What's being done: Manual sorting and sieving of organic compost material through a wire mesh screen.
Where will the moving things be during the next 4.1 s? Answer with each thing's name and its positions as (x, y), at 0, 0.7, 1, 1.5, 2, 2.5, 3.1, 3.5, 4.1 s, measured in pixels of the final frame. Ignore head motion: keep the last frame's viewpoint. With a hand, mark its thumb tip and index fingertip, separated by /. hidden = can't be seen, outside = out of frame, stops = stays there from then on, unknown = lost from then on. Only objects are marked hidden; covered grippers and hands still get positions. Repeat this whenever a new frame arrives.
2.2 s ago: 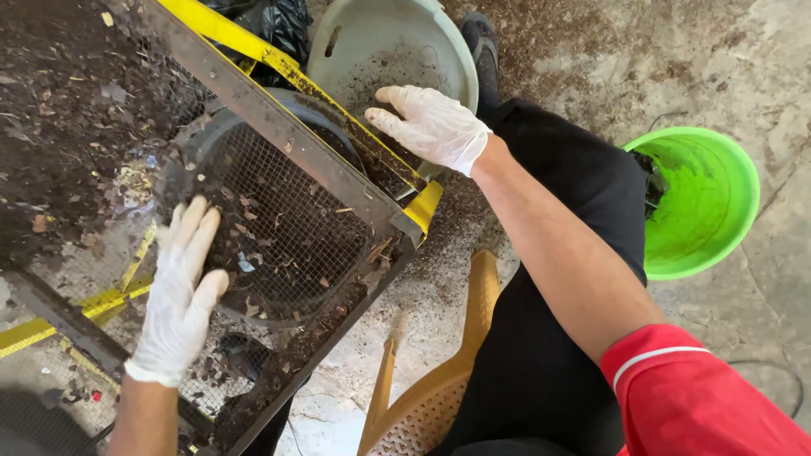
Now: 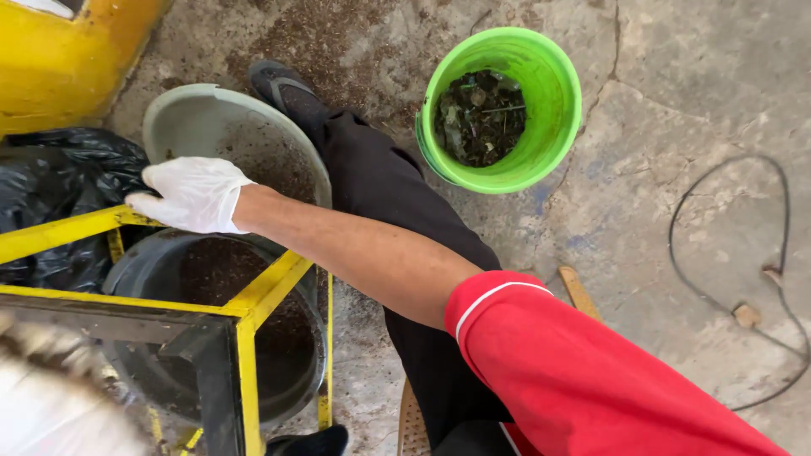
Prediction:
small bunch of leaf and twig debris: hidden hidden hidden hidden hidden hidden (72, 421) outside (108, 451)
left hand: (26, 239)/(67, 242) (560, 83)/(561, 47) (44, 252)/outside (57, 414)/(54, 394) (97, 421)/(72, 405) (124, 416)/(78, 405) (86, 406)/(80, 402) outside/(71, 447) (118, 418)/(108, 417)
right hand: (129, 205)/(163, 201) (161, 217)/(193, 210) (167, 193)/(184, 174) (157, 186)/(173, 165) (165, 191)/(179, 168) (176, 195)/(188, 170) stops

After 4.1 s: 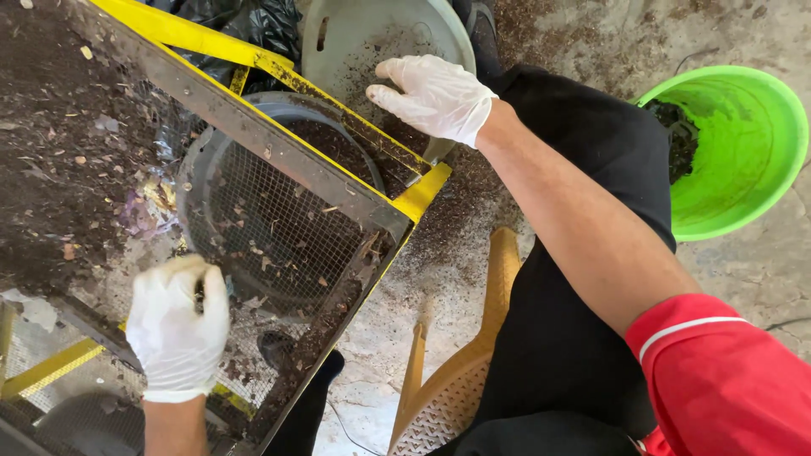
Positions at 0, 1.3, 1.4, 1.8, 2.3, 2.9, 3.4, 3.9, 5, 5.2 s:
small bunch of leaf and twig debris: (199, 294) hidden hidden (196, 285) (217, 303) hidden hidden hidden hidden hidden
left hand: (216, 268)/(210, 263) (174, 201)/(152, 185) (204, 195)/(172, 169) (206, 264)/(191, 257) (224, 277)/(215, 267) (238, 296)/(225, 277) (252, 293)/(222, 283) (235, 273)/(216, 296) (242, 250)/(242, 265) (552, 169)/(538, 185)
right hand: (372, 91)/(383, 71) (372, 97)/(383, 82) (372, 97)/(384, 79) (372, 98)/(384, 77) (376, 101)/(387, 80) (380, 106)/(389, 89) (387, 102)/(407, 101) (393, 105)/(421, 107) (349, 123)/(370, 124) (348, 135)/(367, 137)

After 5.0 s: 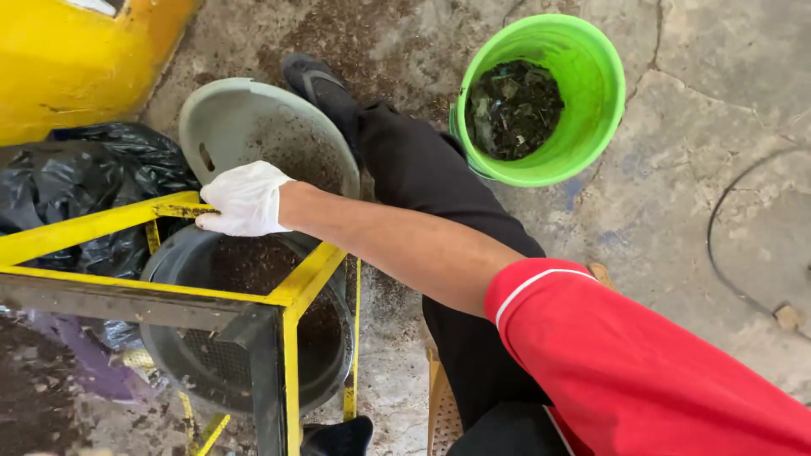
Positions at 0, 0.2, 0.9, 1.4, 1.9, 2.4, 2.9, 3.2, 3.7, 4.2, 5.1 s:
small bunch of brown debris: hidden hidden hidden hidden hidden (158, 408) (158, 404) (157, 404) outside hidden hidden
left hand: (116, 379)/(131, 389) (273, 213)/(288, 225) (107, 311)/(76, 294) (169, 397)/(148, 380) (160, 404)/(158, 391) (166, 401)/(158, 399) (168, 395)/(154, 396) (172, 398)/(159, 397) (134, 428)/(115, 439) (588, 73)/(600, 56) (215, 376)/(169, 356)
right hand: (204, 220)/(234, 209) (215, 228)/(242, 219) (208, 160)/(224, 145) (207, 171)/(218, 151) (218, 173)/(232, 156) (218, 170)/(231, 152) (219, 167)/(247, 159) (222, 169)/(252, 159) (219, 165)/(248, 156) (222, 205)/(251, 196) (221, 175)/(234, 155)

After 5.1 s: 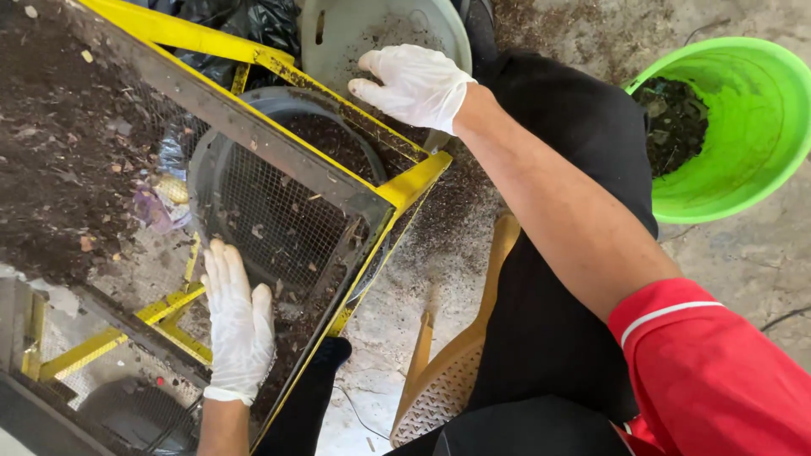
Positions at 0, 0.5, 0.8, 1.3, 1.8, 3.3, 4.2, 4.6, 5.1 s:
dark brown compost pile: (70, 152) (70, 152) (70, 152) (70, 152) (70, 152) (70, 152) (84, 171) (76, 159) (100, 178)
left hand: (260, 288)/(223, 250) (250, 292)/(248, 270) (246, 297)/(246, 279) (234, 305)/(238, 292) (227, 295)/(225, 289) outside outside (63, 293)/(37, 271) (197, 369)/(148, 330)
right hand: (354, 88)/(367, 71) (357, 78)/(371, 65) (362, 74)/(384, 68) (369, 73)/(400, 76) (366, 79)/(381, 72) outside outside (67, 267)/(46, 225) (195, 362)/(117, 321)

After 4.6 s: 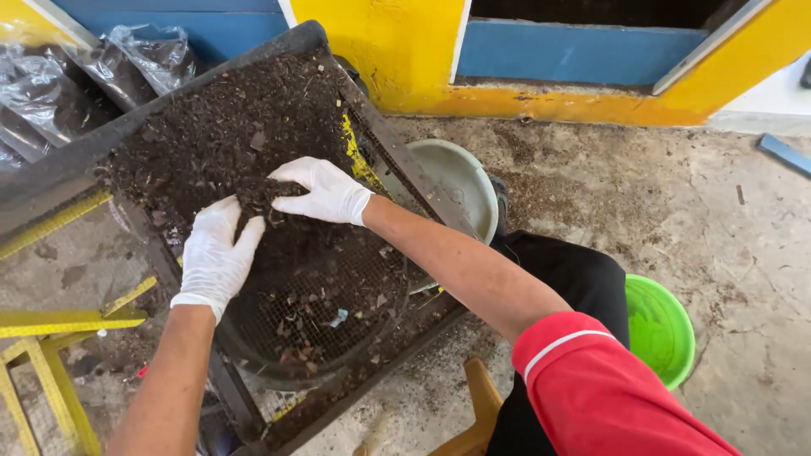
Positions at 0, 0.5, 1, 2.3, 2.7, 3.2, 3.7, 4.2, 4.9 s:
dark brown compost pile: (241, 158) (267, 176) (282, 199) (281, 207) (308, 245) (328, 271) (278, 215) (290, 183) (345, 170)
left hand: (262, 221)/(245, 200) (348, 312)/(317, 271) (287, 229)/(247, 180) (330, 320)/(296, 264) (264, 233)/(228, 223) (217, 157)/(210, 162) (262, 230)/(245, 198) (329, 341)/(304, 306) (249, 277)/(205, 238)
right hand: (279, 206)/(276, 178) (348, 306)/(312, 252) (303, 227)/(254, 177) (346, 316)/(289, 262) (282, 209)/(227, 171) unknown

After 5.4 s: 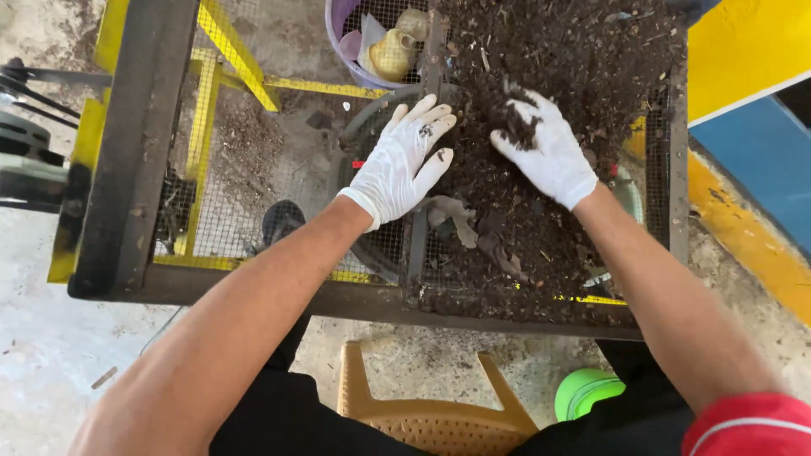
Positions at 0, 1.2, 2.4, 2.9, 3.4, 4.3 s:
dark brown compost pile: (539, 146) (529, 177) (541, 202) (541, 202) (541, 202) (499, 166)
dirty grey-brown plastic scraps: (469, 231) (450, 201) (554, 144) outside (676, 426) hidden
left hand: (446, 156)/(450, 120) (434, 200)/(426, 166) (492, 184)/(487, 158) (447, 186)/(450, 146) unknown
right hand: (496, 141)/(502, 107) (494, 140)/(507, 86) (568, 141)/(561, 138) outside (680, 426)/(726, 447) (463, 332)/(428, 319)

